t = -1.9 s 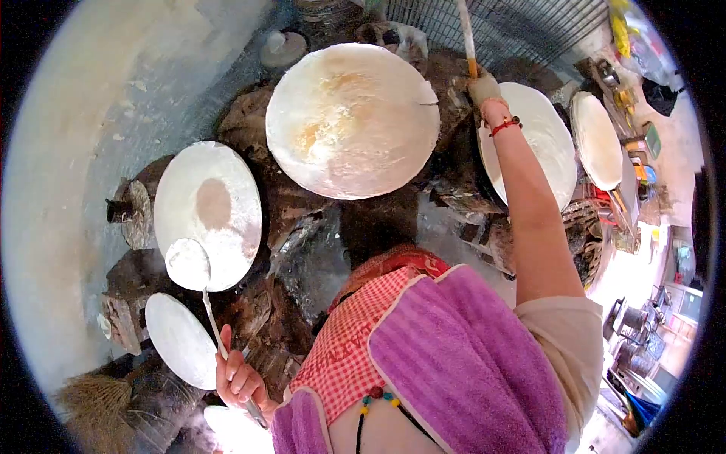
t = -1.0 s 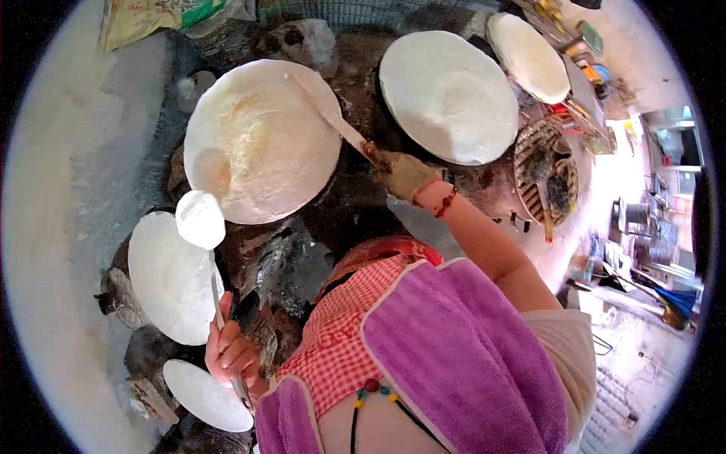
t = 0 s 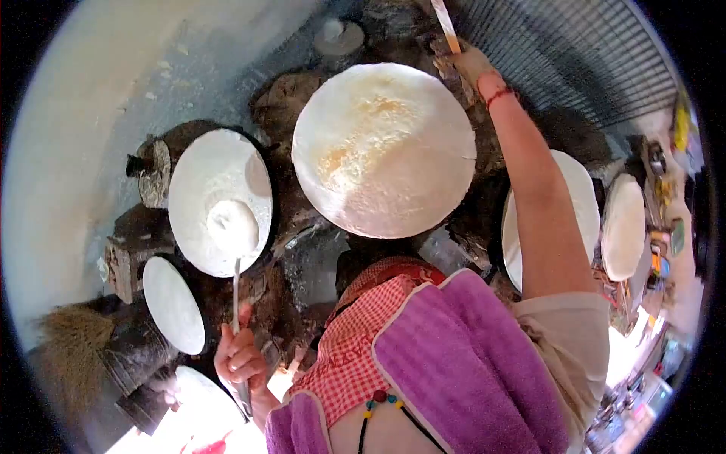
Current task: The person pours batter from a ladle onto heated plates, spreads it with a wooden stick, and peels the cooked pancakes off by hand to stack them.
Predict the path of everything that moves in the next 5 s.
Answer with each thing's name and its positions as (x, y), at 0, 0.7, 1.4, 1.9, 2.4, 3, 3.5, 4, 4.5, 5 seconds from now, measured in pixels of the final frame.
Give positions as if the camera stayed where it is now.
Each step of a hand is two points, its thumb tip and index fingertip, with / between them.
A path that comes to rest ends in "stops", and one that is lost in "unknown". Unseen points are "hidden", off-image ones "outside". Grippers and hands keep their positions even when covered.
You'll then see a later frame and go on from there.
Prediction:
metal ladle: (236, 284) (194, 323) (236, 333) (337, 352) (475, 321) (245, 315) (210, 299) (192, 309) (290, 302) (353, 273)
flat wooden stick: (444, 20) (411, 36) hidden hidden hidden hidden (538, 118) (543, 139) (422, 226) (426, 244)
thin browned pancake with a torn edge: (383, 150) (378, 138) (395, 268) (620, 247) hidden (560, 327) (400, 143) (384, 155) (384, 155) (389, 167)
left hand: (222, 328)/(247, 306) (213, 383)/(221, 346) (235, 364)/(249, 346) (313, 386)/(340, 367) (436, 372)/(466, 340) (233, 373)/(253, 334) (202, 333)/(219, 313) (192, 369)/(207, 333) (279, 334)/(302, 312) (353, 291)/(366, 274)
right hand: (437, 53)/(449, 47) (411, 62)/(409, 36) (542, 219)/(577, 155) (679, 248)/(684, 236) unknown

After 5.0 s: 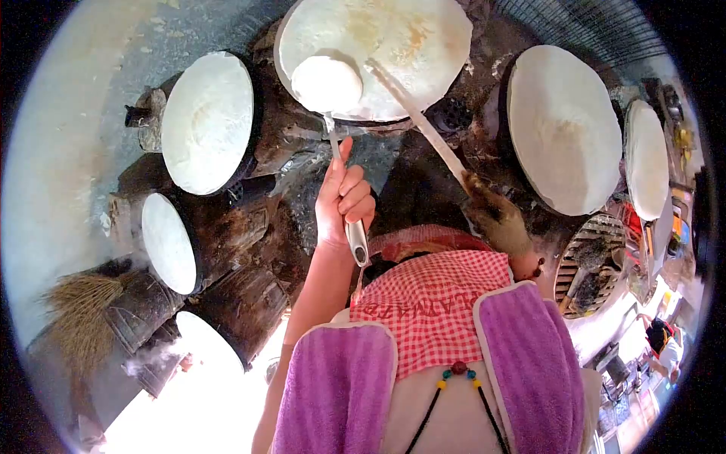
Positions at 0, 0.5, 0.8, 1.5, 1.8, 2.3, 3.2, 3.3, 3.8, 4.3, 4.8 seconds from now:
metal ladle: (334, 138) (319, 156) (309, 161) (294, 168) (270, 193) (216, 244) (243, 198) (252, 186) (292, 150) (200, 216) (204, 259)
flat wooden stick: (422, 125) (401, 125) (395, 120) (378, 127) (401, 136) (369, 118) (384, 148) (401, 149) (388, 122) (371, 160) (371, 133)
thin browned pancake with a torn edge: (377, 54) (360, 48) (352, 41) stops
left hand: (334, 161)/(349, 141) (319, 175)/(334, 153) (309, 178)/(319, 155) (293, 192)/(304, 169) (260, 223)/(285, 197) (209, 274)/(227, 250) (235, 222)/(259, 207) (244, 210)/(268, 194) (295, 166)/(315, 150) (197, 255)/(220, 225) (202, 290)/(218, 270)
right hand: (470, 210)/(472, 183) (459, 191)/(461, 177) (457, 197)/(458, 179) (449, 179)/(443, 159) (481, 196)/(474, 168) (431, 170)/(432, 150) (451, 224)/(455, 199) (455, 235)/(458, 207) (446, 203)/(452, 179) (458, 246)/(455, 223) (413, 198)/(414, 174)

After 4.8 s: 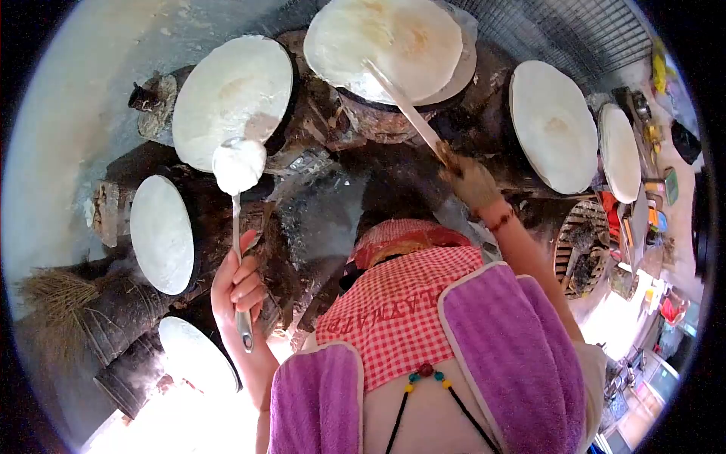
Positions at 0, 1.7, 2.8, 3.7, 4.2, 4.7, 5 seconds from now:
metal ladle: (236, 218) (530, 77) (579, 122) (598, 147) (577, 115) (553, 108) (498, 55)
flat wooden stick: (411, 113) (608, 123) hidden (603, 190) (585, 182) (585, 148) (577, 157)
thin pale round pancake: (554, 126) (532, 123) (662, 160) (624, 164) stops
left hand: (228, 256)/(249, 234) (510, 74)/(525, 90) (574, 126)/(575, 138) (596, 145)/(592, 158) (576, 129)/(571, 121) (542, 118)/(541, 121) (492, 82)/(486, 81)
right hand: (446, 170)/(445, 151) (581, 150)/(586, 150) (673, 154)/(675, 146) (580, 250)/(585, 248) (560, 223)/(564, 214) (567, 174)/(571, 169) (557, 178)/(560, 174)

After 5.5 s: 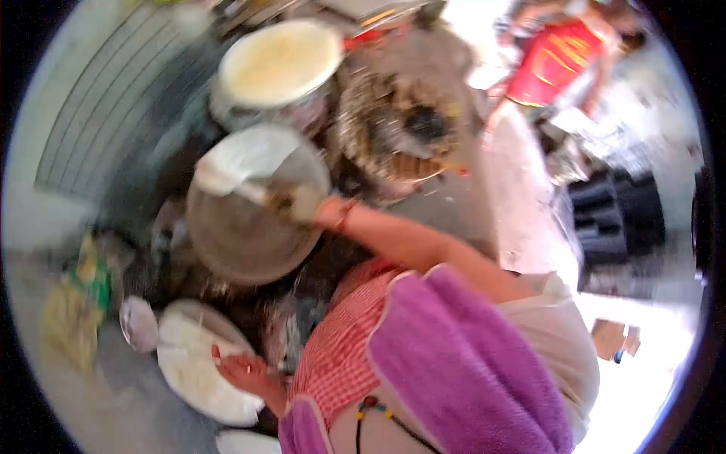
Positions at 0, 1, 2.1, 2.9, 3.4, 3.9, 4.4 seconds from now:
metal ladle: (176, 346) (220, 415) (214, 408) (219, 310) (278, 311) (206, 382) (235, 437)
flat wooden stick: (244, 190) (274, 140) (237, 216) (276, 199) (321, 231) (235, 277) (308, 212)
left hand: (220, 359)/(214, 344) (256, 400)/(244, 389) (245, 399)/(239, 385) (256, 338)/(233, 331) (314, 350)/(288, 337) (243, 398)/(237, 378) (259, 443)/(253, 428)
right hand: (291, 213)/(285, 200) (320, 166)/(310, 158) (289, 185)/(272, 184) (320, 182)/(306, 177) (391, 225)/(374, 216) (271, 311)/(275, 295) (350, 236)/(353, 238)

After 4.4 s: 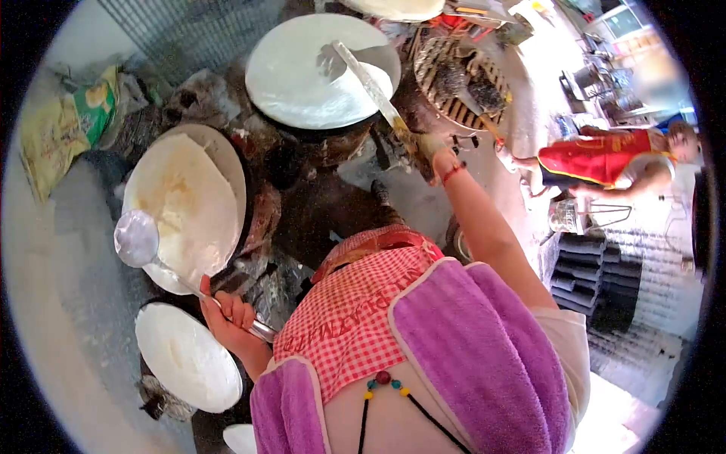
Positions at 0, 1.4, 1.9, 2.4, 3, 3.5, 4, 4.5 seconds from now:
metal ladle: (176, 278) hidden (245, 158) (289, 119) (373, 105) (339, 110) (231, 371) (241, 402)
flat wooden stick: (374, 93) hidden (387, 65) (355, 70) (356, 100) (343, 109) (309, 118) (196, 62)

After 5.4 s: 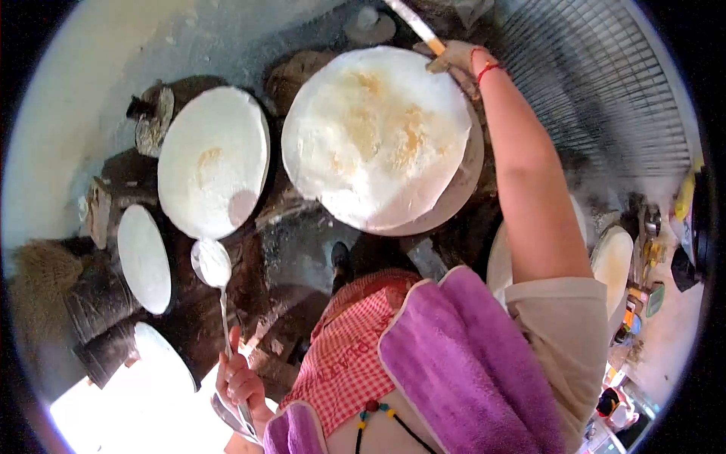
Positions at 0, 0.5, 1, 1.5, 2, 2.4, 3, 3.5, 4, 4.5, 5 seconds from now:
metal ladle: (223, 312) (209, 315) (192, 313) (262, 328) (482, 357) (523, 321) (343, 397) outside (287, 414) (269, 433) outside
flat wooden stick: (411, 19) hidden hidden hidden hidden (584, 273) (472, 259) (249, 419) (255, 413) (260, 416) outside
thin browned pancake with a torn edge: (377, 136) (375, 144) (328, 208) (563, 273) (657, 279) (605, 276) (605, 276) hidden hidden hidden hidden
left hand: (220, 358)/(234, 331) (207, 350)/(221, 327) (190, 336)/(202, 323) (244, 354)/(260, 352) (438, 395)/(454, 394) (499, 355)/(517, 342) (327, 423)/(355, 403) outside (292, 417)/(298, 413) (271, 432)/(271, 430) outside
right hand: (427, 69)/(434, 65) (442, 62)/(460, 35) (353, 144)/(391, 32) (635, 335)/(650, 318) (658, 319)/(666, 311) (582, 314)/(588, 306) (491, 326)/(501, 305) (280, 427)/(270, 414) (264, 420)/(263, 409) (261, 415)/(258, 411) outside

